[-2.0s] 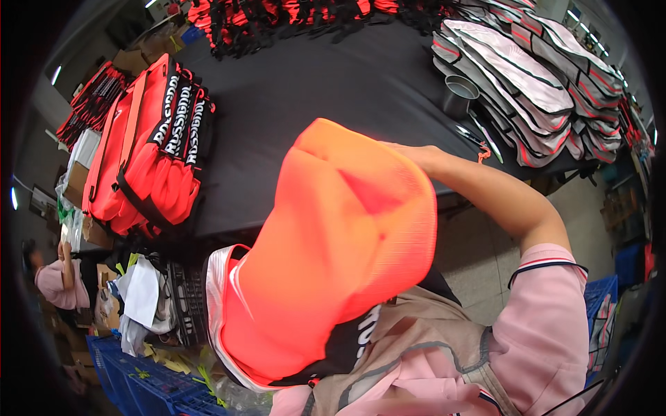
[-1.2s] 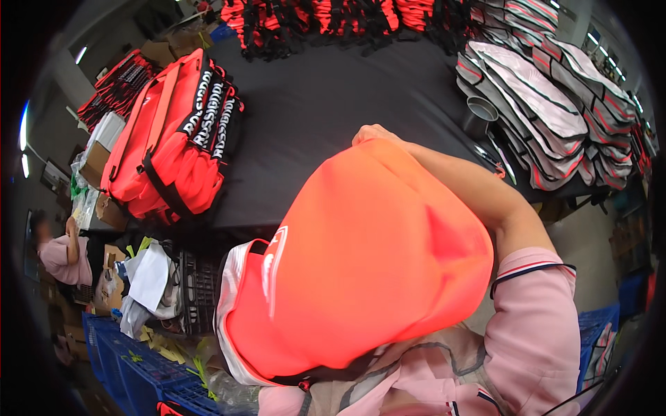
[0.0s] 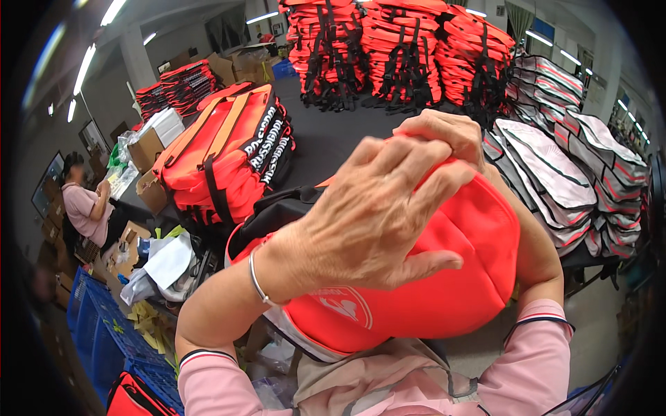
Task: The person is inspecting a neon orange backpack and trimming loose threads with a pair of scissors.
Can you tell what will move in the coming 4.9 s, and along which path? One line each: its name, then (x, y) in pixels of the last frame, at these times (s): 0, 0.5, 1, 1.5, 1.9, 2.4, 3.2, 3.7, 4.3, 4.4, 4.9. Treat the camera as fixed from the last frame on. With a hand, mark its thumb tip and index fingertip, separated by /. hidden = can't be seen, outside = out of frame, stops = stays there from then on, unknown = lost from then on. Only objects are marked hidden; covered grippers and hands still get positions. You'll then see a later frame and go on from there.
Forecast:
neon orange Rossignol backpack: (401, 281) (425, 263) (418, 299) (399, 280) (389, 294) (393, 283) (389, 251) (388, 259) (373, 247) (368, 264) (374, 258)
left hand: (459, 260)/(465, 174) (427, 308)/(426, 283) (417, 263)/(410, 238) (347, 198)/(356, 189) (376, 236)/(368, 216) (357, 216)/(362, 196) (351, 185)/(352, 172) (333, 191)/(340, 181) (302, 163)/(303, 110) (357, 192)/(369, 128) (408, 210)/(376, 186)
right hand: (409, 156)/(407, 135) (406, 188)/(429, 168) (437, 248)/(419, 214) (403, 213)/(398, 191) (399, 224)/(393, 200) (391, 200)/(388, 188) (398, 179)/(411, 188) (391, 167)/(397, 170) (405, 201)/(396, 204) (395, 201)/(389, 202) (431, 258)/(408, 236)

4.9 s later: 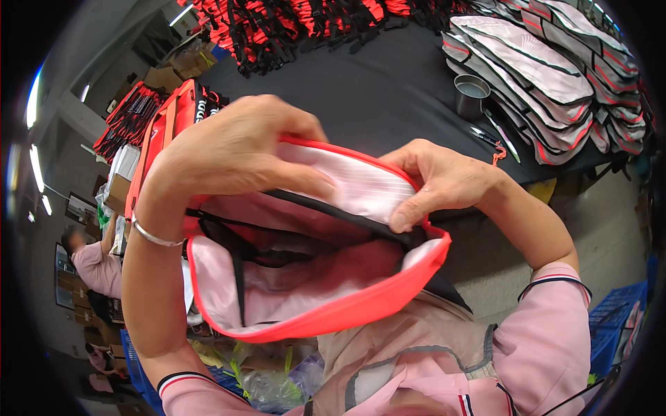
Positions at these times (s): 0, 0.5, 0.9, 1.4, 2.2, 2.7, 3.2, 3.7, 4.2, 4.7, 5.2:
neon orange Rossignol backpack: (317, 250) (326, 260) (321, 248) (328, 234) (332, 255) (351, 249) (320, 222) (308, 194) (272, 216) (275, 239) (299, 226)
left hand: (334, 179)/(293, 159) (368, 240)/(354, 194) (354, 175)/(351, 166) (341, 168)/(342, 174) (332, 190)/(341, 190) (346, 184)/(353, 185) (223, 185)/(216, 164) (222, 130)/(234, 115) (247, 217)/(253, 165) (227, 268)/(245, 271) (245, 204)/(265, 237)
right hand: (390, 228)/(360, 199) (402, 235)/(391, 210) (391, 204)/(396, 180) (392, 158)/(397, 155) (334, 144)/(369, 155) (328, 132)/(367, 136) (355, 95)/(380, 104) (308, 129)/(313, 98) (275, 254)/(305, 214) (296, 154)/(336, 144) (291, 114)/(322, 113)

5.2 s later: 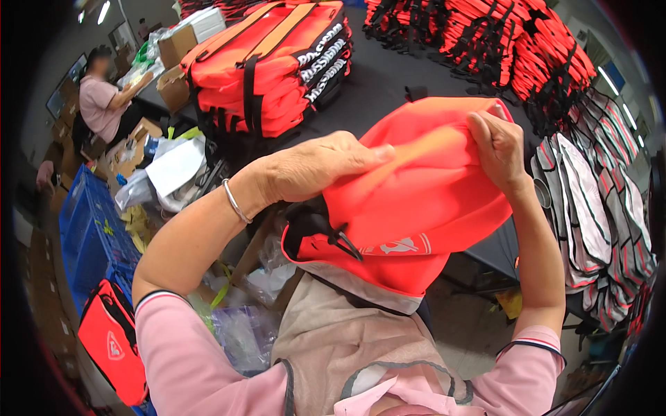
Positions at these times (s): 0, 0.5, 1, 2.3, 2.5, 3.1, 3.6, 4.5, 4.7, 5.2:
neon orange Rossignol backpack: (406, 203) (427, 180) (425, 206) (417, 194) (421, 192) (346, 135) (388, 130) (427, 180) (430, 193) (457, 182)
left hand: (383, 148)/(372, 189) (369, 123)/(361, 130) (442, 194)/(415, 157) (447, 246)/(434, 231) (360, 246)/(401, 151) (123, 73)/(125, 50) outside (414, 257)/(401, 227) (408, 292)/(403, 264) (427, 139)/(446, 138)
right hand: (465, 117)/(477, 135) (455, 132)/(463, 158) (446, 148)/(445, 162) (420, 167)/(440, 203) (461, 146)/(455, 189) (513, 167)/(481, 81) (541, 28)/(538, 35) (441, 272)/(441, 251) (432, 313)/(424, 291) (473, 190)/(481, 176)

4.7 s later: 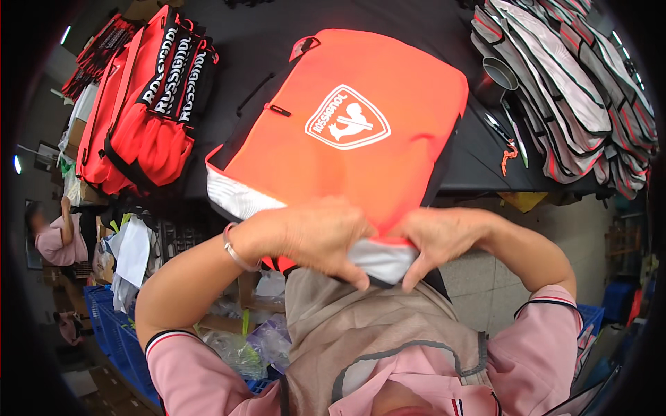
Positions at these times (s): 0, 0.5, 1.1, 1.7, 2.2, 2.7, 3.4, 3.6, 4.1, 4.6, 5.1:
neon orange Rossignol backpack: (343, 146) (327, 153) (313, 152) (302, 151) (314, 152) (322, 154) (268, 232) (264, 240) (241, 262) (249, 288) (255, 244)
left hand: (363, 287)/(348, 249) (241, 123)/(260, 106) (248, 181)/(274, 185) (263, 203)/(282, 196) (292, 213)/(318, 212) (243, 235)/(216, 187) (288, 280)/(294, 230) (318, 345)/(318, 295) (211, 264)/(201, 222) (89, 156)/(61, 188) (141, 144)/(73, 105)
right hand: (408, 292)/(393, 263) (371, 142)/(371, 116) (377, 119)/(370, 102) (359, 136)/(349, 97) (356, 154)/(360, 126) (460, 45)/(483, 29) (368, 219)/(310, 129) (364, 352)/(328, 280) (299, 275)/(288, 218) (228, 17)/(264, 35) (279, 18)/(311, 26)

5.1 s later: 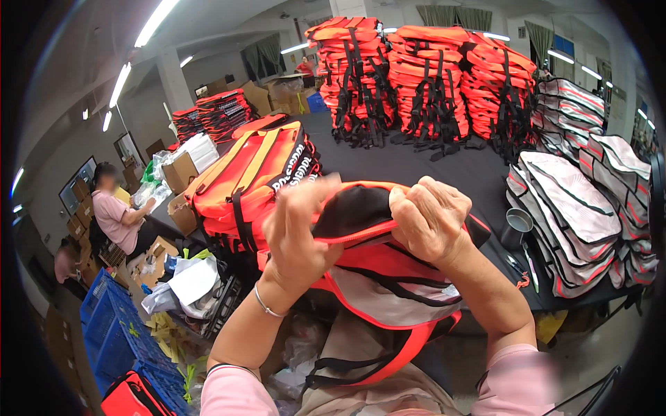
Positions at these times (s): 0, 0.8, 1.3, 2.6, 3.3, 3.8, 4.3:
neon orange Rossignol backpack: (375, 260) (372, 259) (383, 257) (368, 269) (390, 303) (385, 299) (392, 278)
left hand: (353, 216)/(339, 189) (303, 194)/(286, 170) (240, 132)/(272, 93) (318, 305)/(325, 304) (301, 309)/(297, 297) (429, 317)/(434, 290) (417, 217)/(423, 181)
right hand: (399, 198)/(407, 205) (457, 221)/(454, 209) (501, 150)/(494, 150) (425, 160)/(411, 167) (485, 289)/(481, 294) (434, 229)/(435, 227) (440, 209)/(436, 195)

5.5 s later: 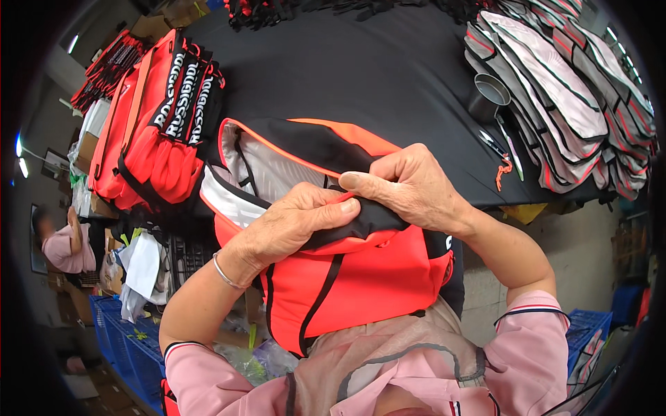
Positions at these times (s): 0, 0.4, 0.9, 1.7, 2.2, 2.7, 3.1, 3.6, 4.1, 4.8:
neon orange Rossignol backpack: (333, 239) (339, 232) (356, 219) (365, 228) (331, 228) (326, 210) (306, 232) (322, 251) (305, 259) (318, 248)
left hand: (359, 205)/(372, 224) (360, 246)/(366, 223) (363, 237)/(360, 208) (366, 230)/(367, 208) (241, 182)/(247, 129) (221, 146)/(209, 133) (226, 161)/(206, 152) (294, 315)/(291, 303) (261, 274)/(290, 253) (294, 289)/(303, 253)
right hand: (350, 182)/(377, 209) (350, 162)/(387, 194) (373, 157)/(384, 176) (332, 144)/(347, 161) (387, 117)/(401, 153) (368, 49)/(380, 47) (247, 156)/(231, 136) (336, 312)/(314, 304) (281, 254)/(324, 271) (231, 197)/(257, 179)

